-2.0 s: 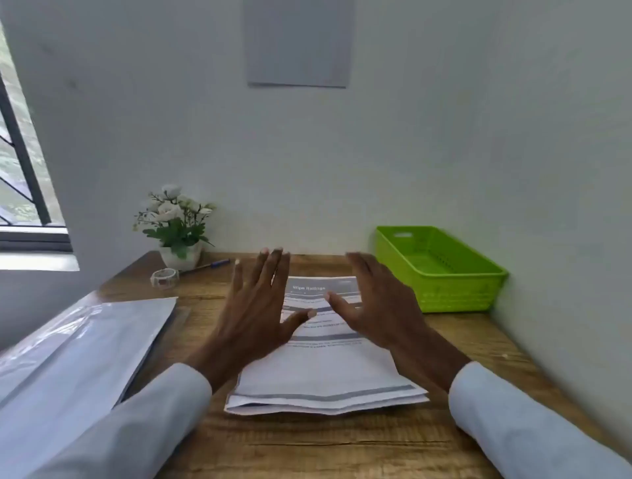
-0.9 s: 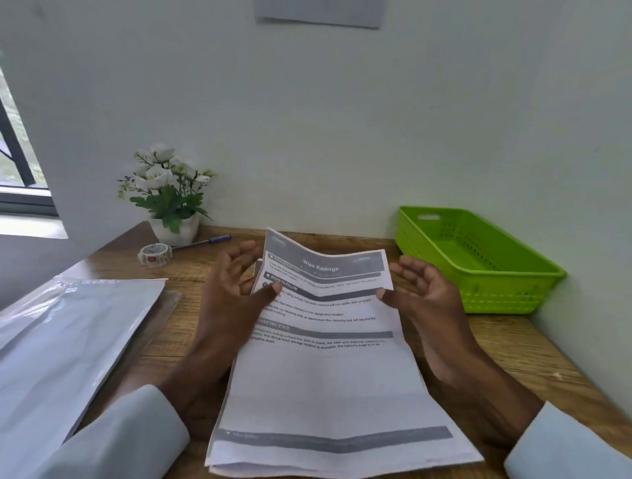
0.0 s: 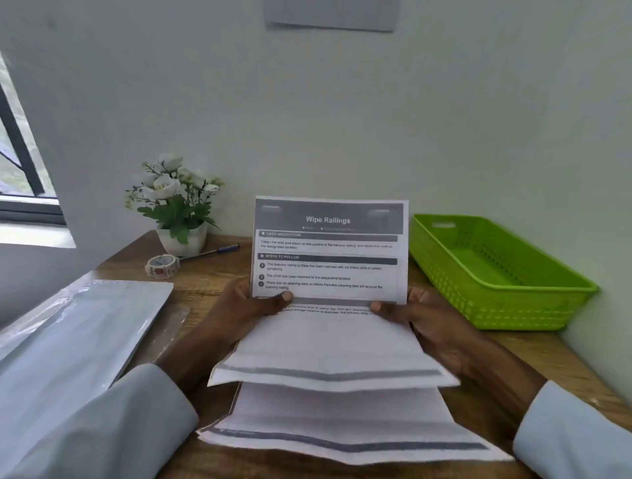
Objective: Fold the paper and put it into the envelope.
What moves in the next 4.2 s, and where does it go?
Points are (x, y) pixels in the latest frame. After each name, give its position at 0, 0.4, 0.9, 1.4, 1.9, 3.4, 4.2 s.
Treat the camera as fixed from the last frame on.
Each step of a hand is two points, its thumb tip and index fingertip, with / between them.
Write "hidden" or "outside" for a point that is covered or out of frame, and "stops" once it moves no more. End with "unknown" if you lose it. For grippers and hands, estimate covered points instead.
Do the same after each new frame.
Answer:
printed sheet titled Wipe Railings: (331, 306) (344, 316) (339, 341) (344, 305) (347, 290) (326, 319) (336, 274)
left hand: (290, 301)/(293, 287) (275, 293)/(289, 293) (299, 308)/(300, 291) (301, 300)/(304, 284) (298, 294)/(301, 278) (311, 295)/(310, 292) (294, 282)/(292, 273)
right hand: (373, 310)/(362, 294) (399, 296)/(386, 288) (404, 294)/(380, 286) (385, 291)/(381, 274) (395, 294)/(382, 276) (341, 293)/(351, 302) (367, 304)/(364, 277)

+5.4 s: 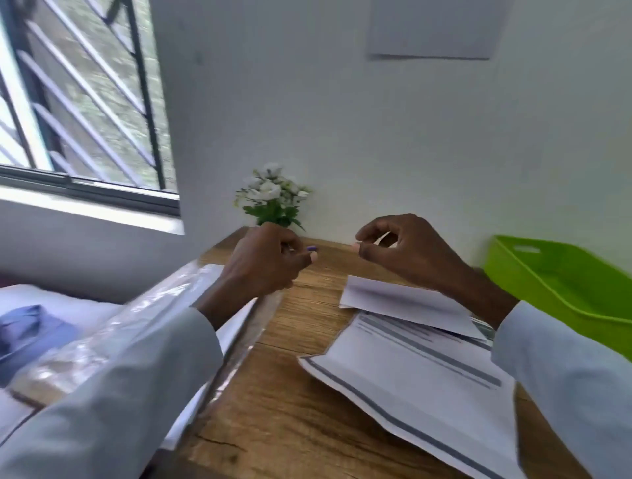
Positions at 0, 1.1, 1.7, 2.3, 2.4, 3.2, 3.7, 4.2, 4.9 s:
white envelope: (229, 331) (195, 345) (185, 342) (177, 342) (183, 333) (374, 248) (384, 274) (400, 267) (384, 276)
left hand: (317, 253)/(305, 261) (201, 282)/(196, 268) (196, 271)/(203, 270) (200, 272)/(206, 263) (208, 261)/(209, 256) (311, 231)/(310, 231) (330, 249)/(326, 250) (339, 241)/(300, 199) (382, 315)/(376, 239)
right hand: (353, 245)/(357, 243) (246, 286)/(268, 253) (262, 273)/(273, 244) (253, 276)/(263, 251) (258, 261)/(268, 239) (441, 257)/(449, 254) (454, 283)/(457, 274) (460, 266)/(447, 258) (445, 267)/(428, 258)

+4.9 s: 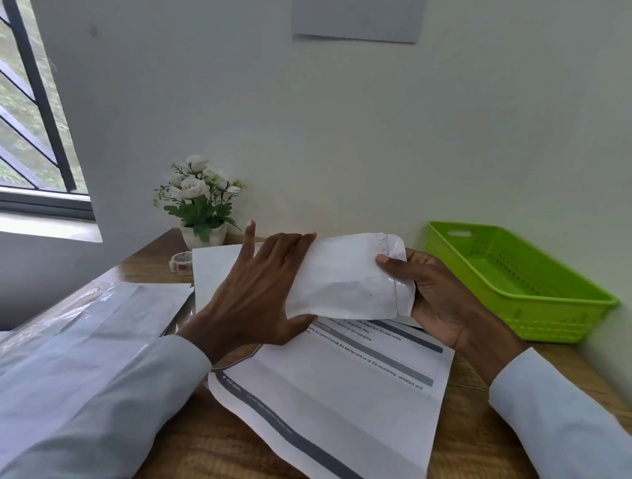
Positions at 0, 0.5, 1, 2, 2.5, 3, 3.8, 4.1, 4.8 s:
printed sheet titled Wipe Railings: (363, 301) (363, 301) (363, 301) (392, 295) (408, 243) (406, 289) (399, 283) (389, 265) hidden
white envelope: (308, 278) (305, 286) (296, 269) (281, 263) (254, 244) (262, 249) (283, 265) (289, 266) (295, 268)
left hand: (317, 317)/(308, 236) (333, 331)/(311, 235) (317, 304)/(301, 234) (305, 296)/(292, 228) (275, 281)/(258, 213) (270, 287)/(273, 215) (298, 303)/(299, 231) (304, 300)/(302, 229) (313, 304)/(311, 231)
right hand: (378, 261)/(363, 251) (365, 274)/(349, 259) (399, 232)/(391, 235) (378, 277)/(375, 263) (417, 237)/(416, 223) (400, 271)/(388, 263) (406, 278)/(408, 275) (384, 274)/(377, 262) (365, 286)/(354, 269)

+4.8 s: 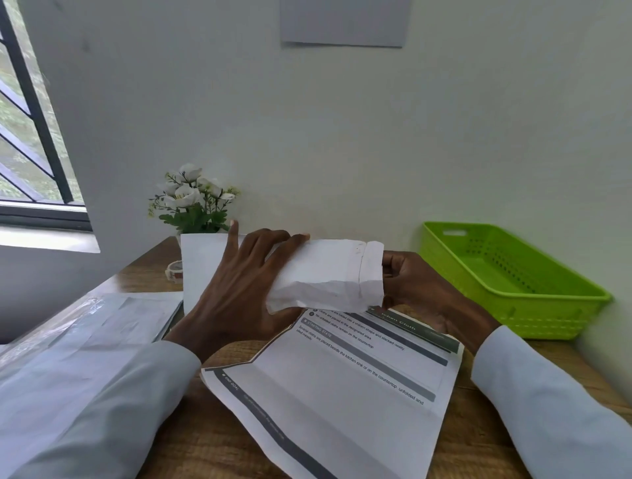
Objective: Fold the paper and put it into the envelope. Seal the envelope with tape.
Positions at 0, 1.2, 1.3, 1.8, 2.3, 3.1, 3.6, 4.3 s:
white envelope: (288, 274) (343, 262) (343, 262) (343, 251) (343, 267) (347, 265) (365, 228) (323, 330)
left hand: (307, 309)/(302, 236) (319, 262)/(318, 252) (316, 265)/(316, 257) (317, 266)/(283, 229) (311, 270)/(314, 259) (314, 265)/(312, 260) (285, 207)/(285, 200) (244, 302)/(239, 306)
right hand: (358, 289)/(347, 272) (361, 273)/(357, 267) (366, 276)/(367, 271) (372, 263)/(394, 248) (372, 267)/(367, 261) (370, 259)/(368, 250) (311, 127)/(310, 122) (376, 315)/(372, 302)

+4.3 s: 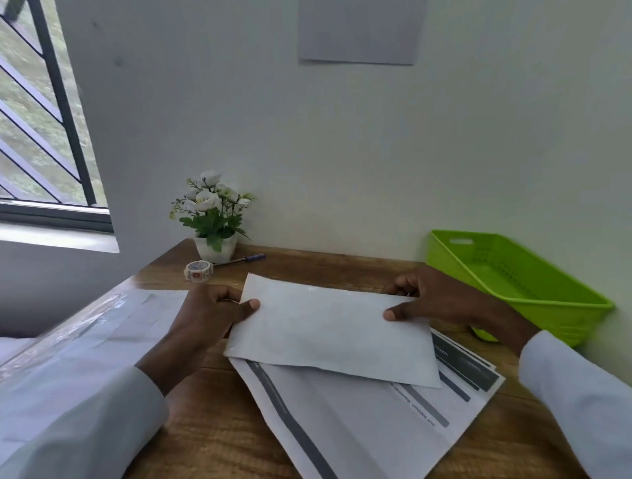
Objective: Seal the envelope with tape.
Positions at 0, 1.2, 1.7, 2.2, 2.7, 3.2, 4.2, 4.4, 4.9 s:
white envelope: (334, 330) (308, 345) stops
small piece of patterned tape: hidden hidden hidden hidden hidden hidden (216, 259) (232, 250) (354, 274)
left hand: (260, 300)/(255, 304) (190, 258)/(199, 249) (187, 281)/(200, 260) (175, 283)/(199, 268) (197, 277)/(203, 265) (197, 274)/(202, 263) (203, 265)/(208, 257) (203, 265)/(211, 258) (278, 279)/(281, 276)
right hand: (385, 316)/(380, 304) (248, 271)/(249, 260) (214, 279)/(214, 258) (205, 277)/(201, 265) (209, 277)/(198, 266) (216, 276)/(205, 270) (222, 259)/(218, 255) (246, 258)/(235, 249) (367, 276)/(358, 267)

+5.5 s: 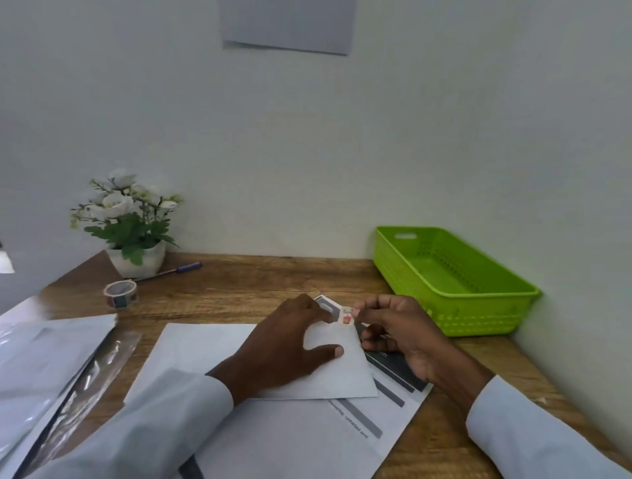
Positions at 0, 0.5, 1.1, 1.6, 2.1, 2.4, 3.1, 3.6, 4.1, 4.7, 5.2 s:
white envelope: (252, 360) (252, 360) (252, 360) (252, 360) (252, 360) (252, 360) (252, 360) (252, 360) (252, 360) (275, 275) (432, 209)
small piece of patterned tape: (348, 316) (345, 331) (346, 331) (344, 331) (343, 330) (345, 330) (342, 332) (345, 334) (345, 333) (340, 170) (391, 113)
left hand: (343, 348)/(336, 315) (339, 350)/(333, 319) (341, 351)/(333, 326) (339, 351)/(332, 327) (342, 351)/(342, 331) (339, 348)/(344, 328) (338, 348)/(339, 322) (340, 352)/(334, 320) (337, 344)/(325, 319) (304, 178)/(304, 192) (386, 150)/(381, 155)
right hand: (352, 314)/(351, 312) (344, 336)/(349, 325) (349, 327)/(352, 323) (347, 331)/(351, 326) (343, 337)/(350, 326) (343, 336)/(346, 324) (361, 342)/(334, 333) (368, 335)/(348, 334) (366, 336)/(355, 345) (351, 271)/(341, 260) (466, 176)/(463, 178)

